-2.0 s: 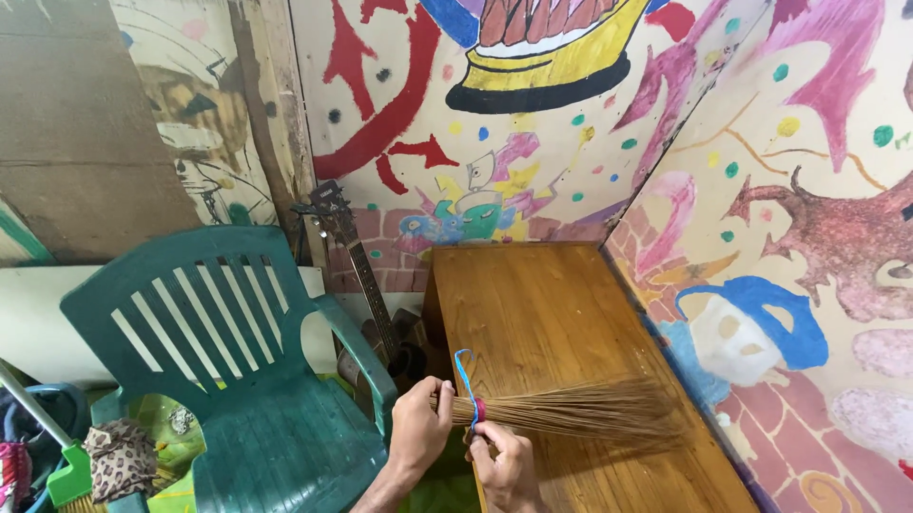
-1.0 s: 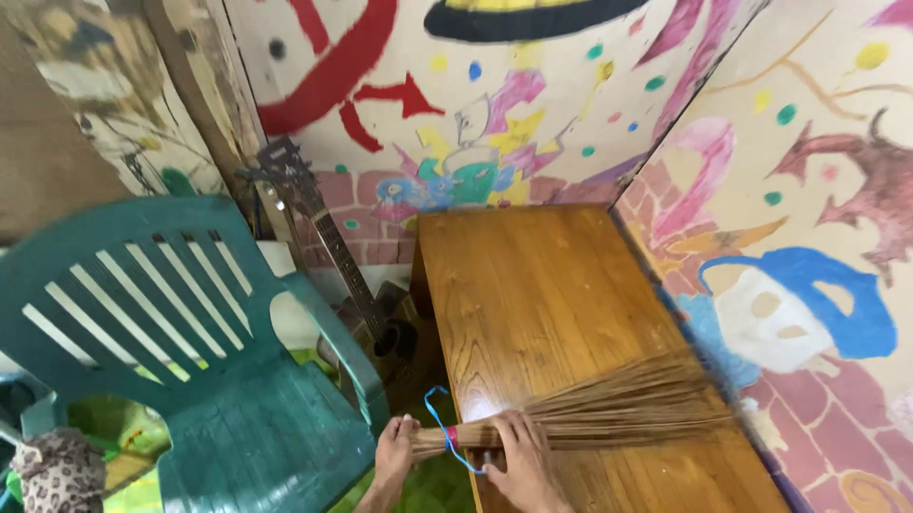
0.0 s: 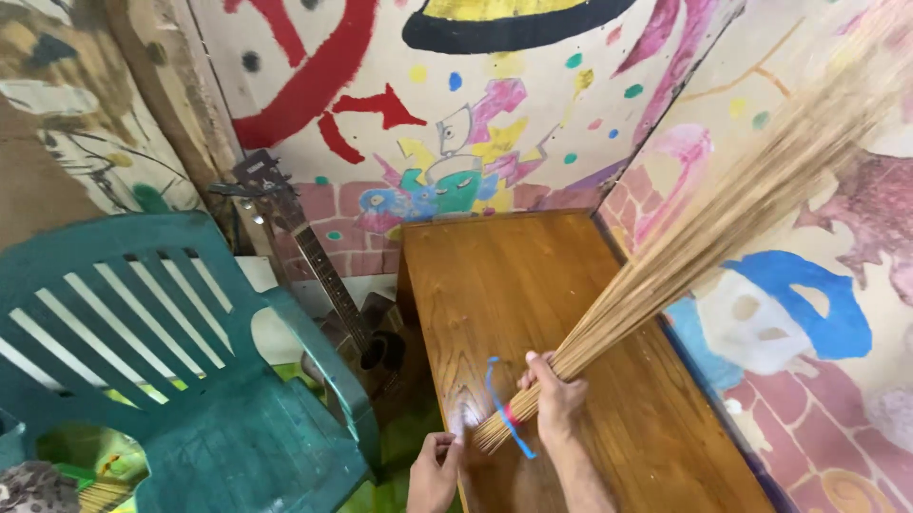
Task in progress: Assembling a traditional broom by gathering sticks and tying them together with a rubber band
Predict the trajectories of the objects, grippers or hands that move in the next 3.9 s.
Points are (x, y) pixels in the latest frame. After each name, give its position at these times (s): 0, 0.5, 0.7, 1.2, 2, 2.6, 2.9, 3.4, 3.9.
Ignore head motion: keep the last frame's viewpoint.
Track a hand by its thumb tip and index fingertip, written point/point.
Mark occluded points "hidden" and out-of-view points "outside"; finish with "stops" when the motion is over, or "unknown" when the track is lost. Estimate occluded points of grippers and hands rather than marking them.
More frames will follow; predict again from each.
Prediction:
bundle of brown broom sticks: (663, 271) (684, 273) (679, 291) (647, 292) (533, 381) stops
blue rubber band: (504, 415) (529, 411) (527, 416) (497, 452) (487, 469) (490, 457) (482, 445) (475, 432) (479, 410)
left hand: (457, 440)/(451, 441) (475, 455)/(470, 455) (476, 456)/(472, 455) (473, 444)/(467, 443) (475, 451)/(487, 480) (487, 453)/(489, 462) (473, 437)/(469, 445) (471, 425)/(464, 427) (485, 419)/(477, 419)
right hand: (531, 358)/(537, 364) (539, 378)/(544, 382) (540, 383)/(546, 389) (521, 395)/(530, 397) (516, 416)/(503, 438) (507, 470)/(507, 478) (493, 463)/(493, 468) (490, 454)/(489, 460) (504, 438)/(494, 436)

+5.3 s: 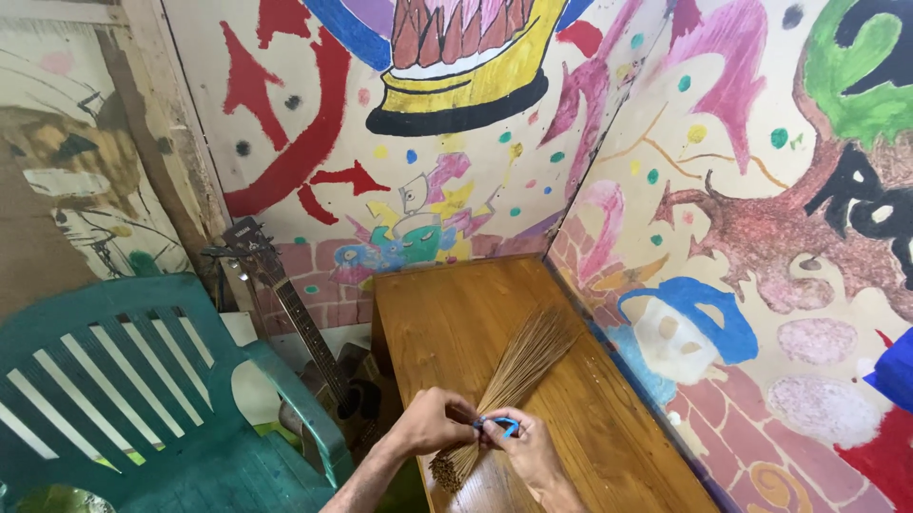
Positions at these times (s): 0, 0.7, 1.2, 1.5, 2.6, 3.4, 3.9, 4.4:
bundle of brown broom sticks: (508, 388) (518, 390) (519, 377) (521, 378) (526, 376) (518, 380) stops
blue rubber band: (494, 425) (505, 425) (499, 410) (498, 403) (509, 408) (514, 414) (505, 403) (510, 407)
left hand: (474, 431)/(473, 420) (484, 429)/(480, 424) (492, 411)/(489, 409) (496, 396)/(500, 387) (500, 398)/(501, 391) (491, 408)/(495, 401) (505, 425)/(499, 418) (502, 429)/(501, 421)
right hand: (486, 424)/(481, 421) (500, 421)/(493, 419) (501, 410)/(504, 396) (501, 401)/(508, 383) (515, 398)/(512, 388) (513, 399)/(514, 401) (502, 392)/(497, 399) (520, 383)/(510, 394)

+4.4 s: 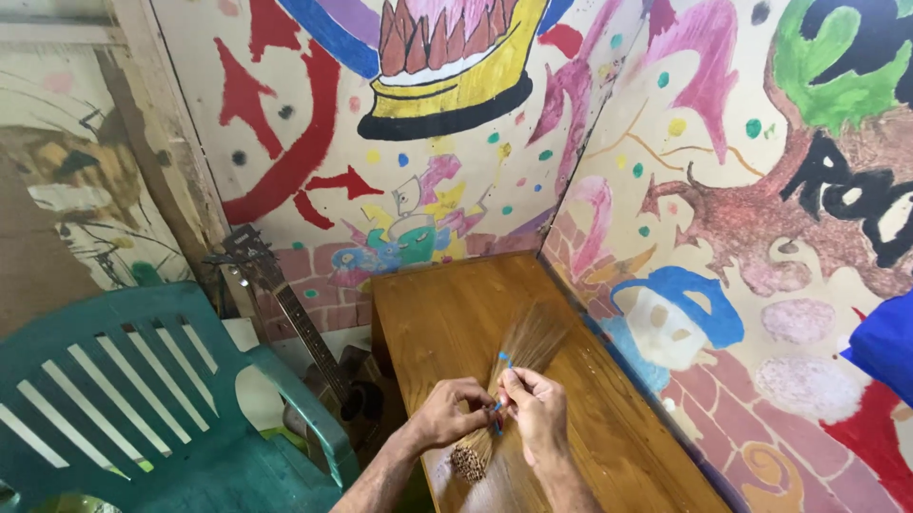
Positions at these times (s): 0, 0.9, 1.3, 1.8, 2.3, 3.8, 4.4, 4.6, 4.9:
bundle of brown broom sticks: (505, 373) (477, 365) (480, 316) (426, 323) (341, 325) (124, 376) (189, 360) (209, 347) (232, 342)
blue rubber band: (499, 399) (487, 404) (442, 445) (371, 466) (303, 464) (153, 496) (184, 473) (191, 470) (259, 455)
left hand: (492, 421)/(492, 413) (473, 413)/(473, 407) (455, 464)/(435, 385) (367, 502)/(360, 480) (316, 507)/(310, 496) outside (165, 471)/(198, 507) (188, 461)/(226, 482) (238, 448)/(282, 480)
right hand: (508, 376)/(500, 386) (528, 348)/(515, 346) (450, 374)/(444, 376) (371, 384)/(380, 391) (288, 410)/(298, 418) outside (229, 430)/(200, 439) (220, 461)/(210, 441) (255, 422)/(250, 423)

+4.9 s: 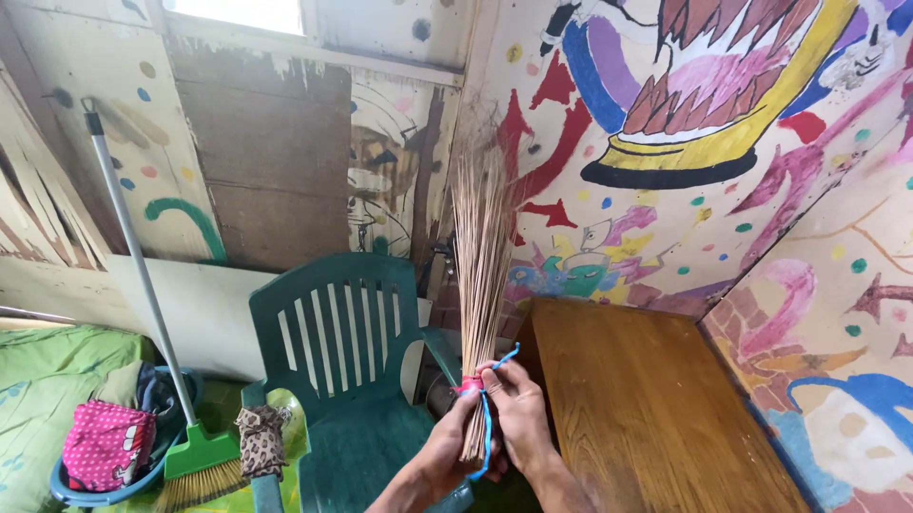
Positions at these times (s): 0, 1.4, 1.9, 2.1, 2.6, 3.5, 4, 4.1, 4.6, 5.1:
bundle of brown broom sticks: (479, 306) (685, 424) (658, 442) (652, 443) (652, 440) (641, 458) (648, 449) stops
blue rubber band: (484, 399) outside outside outside (633, 508) outside (620, 508) (621, 505) (617, 512) outside
left hand: (469, 388)/(498, 425) outside outside outside (621, 490)/(622, 488) outside (609, 509)/(611, 508) (613, 509)/(614, 506) (611, 511)/(611, 505) outside
right hand: (486, 373)/(479, 373) (673, 488)/(662, 483) (646, 506)/(638, 504) (637, 510)/(628, 507) outside outside outside/(620, 505) (627, 510)/(626, 496) outside/(618, 510) outside

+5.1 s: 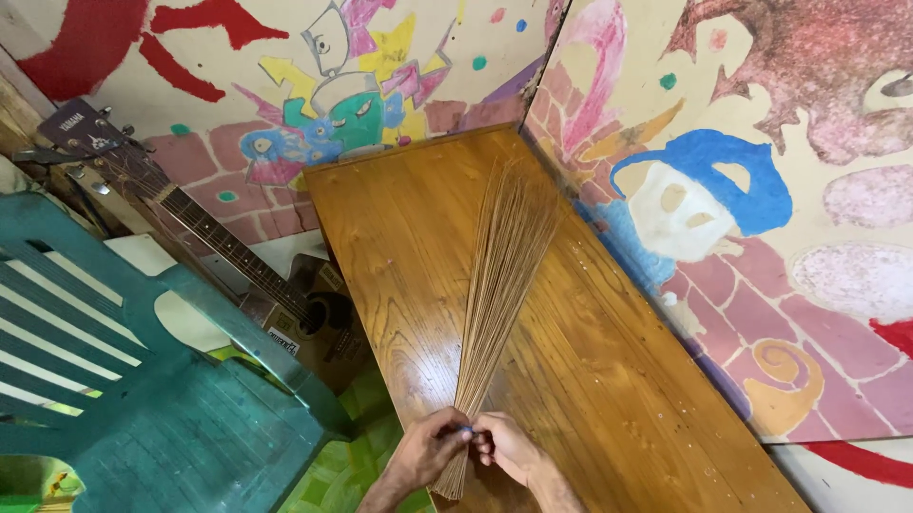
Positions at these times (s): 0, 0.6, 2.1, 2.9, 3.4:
bundle of brown broom sticks: (485, 331) (484, 325) (482, 321) (514, 298) (520, 240)
blue rubber band: (465, 433) (456, 427) (452, 424) (464, 428) (432, 409)
left hand: (468, 436)/(467, 427) (426, 394)/(431, 399) (456, 446)/(421, 397) (469, 437)/(448, 410) (393, 394)/(424, 405)
right hand: (474, 424)/(474, 431) (476, 428)/(473, 424) (465, 430)/(469, 429) (470, 384)/(463, 387) (442, 353)/(451, 344)

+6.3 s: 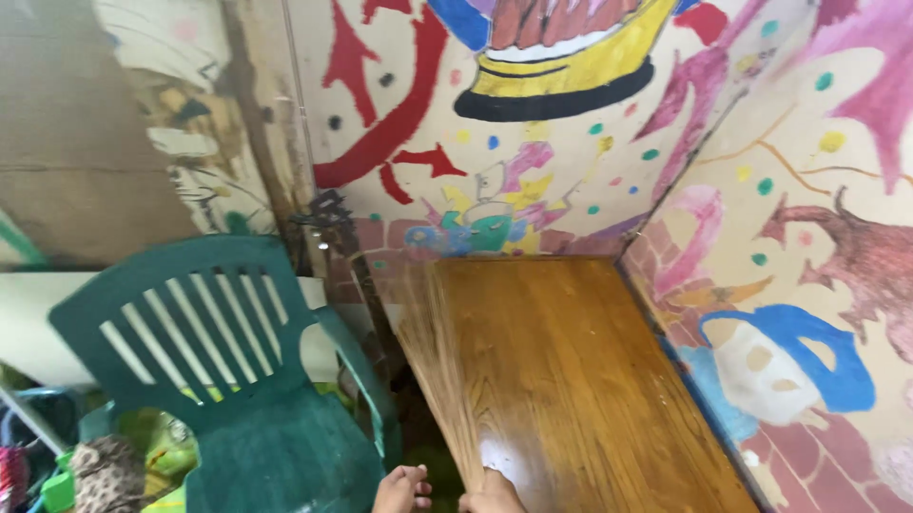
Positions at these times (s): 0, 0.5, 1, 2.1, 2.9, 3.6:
bundle of brown broom sticks: (442, 385) (413, 375) (195, 426) outside outside (92, 414)
blue rubber band: hidden hidden hidden (208, 374) (184, 380) (262, 341)
left hand: (423, 465)/(421, 473) (423, 449)/(419, 450) (279, 440)/(280, 437) (74, 374)/(86, 385) (76, 376)/(86, 390) (149, 384)/(166, 382)

